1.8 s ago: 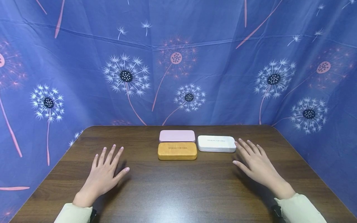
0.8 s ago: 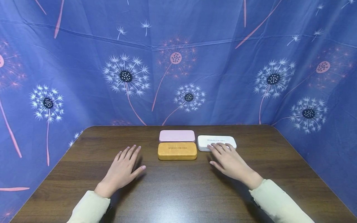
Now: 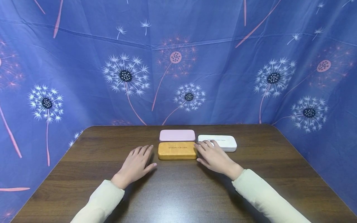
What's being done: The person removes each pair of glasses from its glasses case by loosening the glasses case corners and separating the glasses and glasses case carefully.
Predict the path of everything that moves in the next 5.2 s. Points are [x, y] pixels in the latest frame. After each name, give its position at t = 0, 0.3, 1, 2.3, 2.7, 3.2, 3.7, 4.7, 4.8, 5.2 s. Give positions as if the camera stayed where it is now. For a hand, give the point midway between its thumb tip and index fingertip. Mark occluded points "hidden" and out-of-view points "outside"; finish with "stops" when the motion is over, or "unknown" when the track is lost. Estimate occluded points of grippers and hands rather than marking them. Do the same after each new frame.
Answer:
orange glasses case: [177, 151] [177, 151] [177, 151] [177, 150] [178, 152] [179, 156] [181, 162] [182, 166] stops
left hand: [156, 156] [161, 153] [166, 152] [166, 152] [165, 153] [166, 158] [168, 163] [169, 168] stops
right hand: [199, 153] [196, 151] [193, 151] [193, 152] [193, 153] [195, 158] [198, 164] [199, 168] stops

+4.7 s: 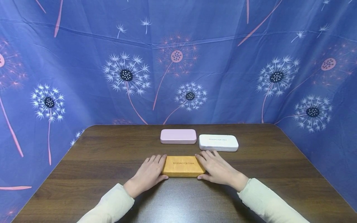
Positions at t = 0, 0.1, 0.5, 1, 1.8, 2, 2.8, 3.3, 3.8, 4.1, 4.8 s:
right hand: [200, 168] [200, 168] [200, 168] [200, 168] [200, 168] [200, 167] [199, 165] [199, 162] [199, 159] [199, 153] [200, 149]

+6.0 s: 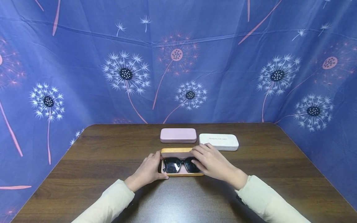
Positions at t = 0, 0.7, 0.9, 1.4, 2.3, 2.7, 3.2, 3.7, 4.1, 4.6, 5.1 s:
right hand: [194, 159] [189, 168] [189, 168] [188, 167] [188, 167] [187, 168] [188, 166] [189, 165] stops

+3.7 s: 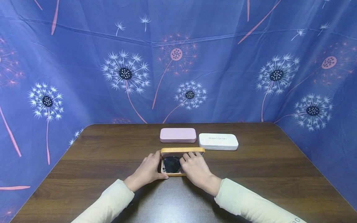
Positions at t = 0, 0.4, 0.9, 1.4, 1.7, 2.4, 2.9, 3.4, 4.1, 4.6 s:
black sunglasses: [179, 164] [179, 164] [180, 164] [183, 164] [186, 163] [203, 164] [217, 164] [226, 161] stops
right hand: [188, 165] [189, 165] [188, 165] [190, 163] [195, 163] [210, 162] [225, 163] [234, 160] stops

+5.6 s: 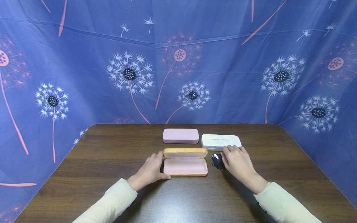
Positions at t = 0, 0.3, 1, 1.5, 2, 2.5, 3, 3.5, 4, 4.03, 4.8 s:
right hand: [228, 155] [220, 155] [206, 151] [201, 150] [199, 150] [198, 153] [199, 154] [200, 156] [201, 160] stops

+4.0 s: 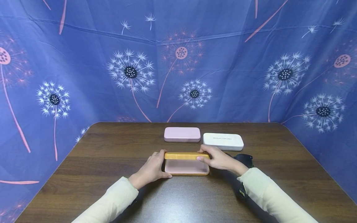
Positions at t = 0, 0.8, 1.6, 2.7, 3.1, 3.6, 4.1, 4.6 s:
orange glasses case: [187, 164] [187, 164] [187, 164] [187, 165] [187, 164] [185, 164] [178, 162] [165, 162]
left hand: [172, 165] [172, 166] [172, 166] [173, 167] [173, 167] [172, 166] [164, 164] [152, 163]
right hand: [202, 159] [201, 161] [202, 165] [203, 170] [204, 169] [202, 168] [193, 166] [181, 164]

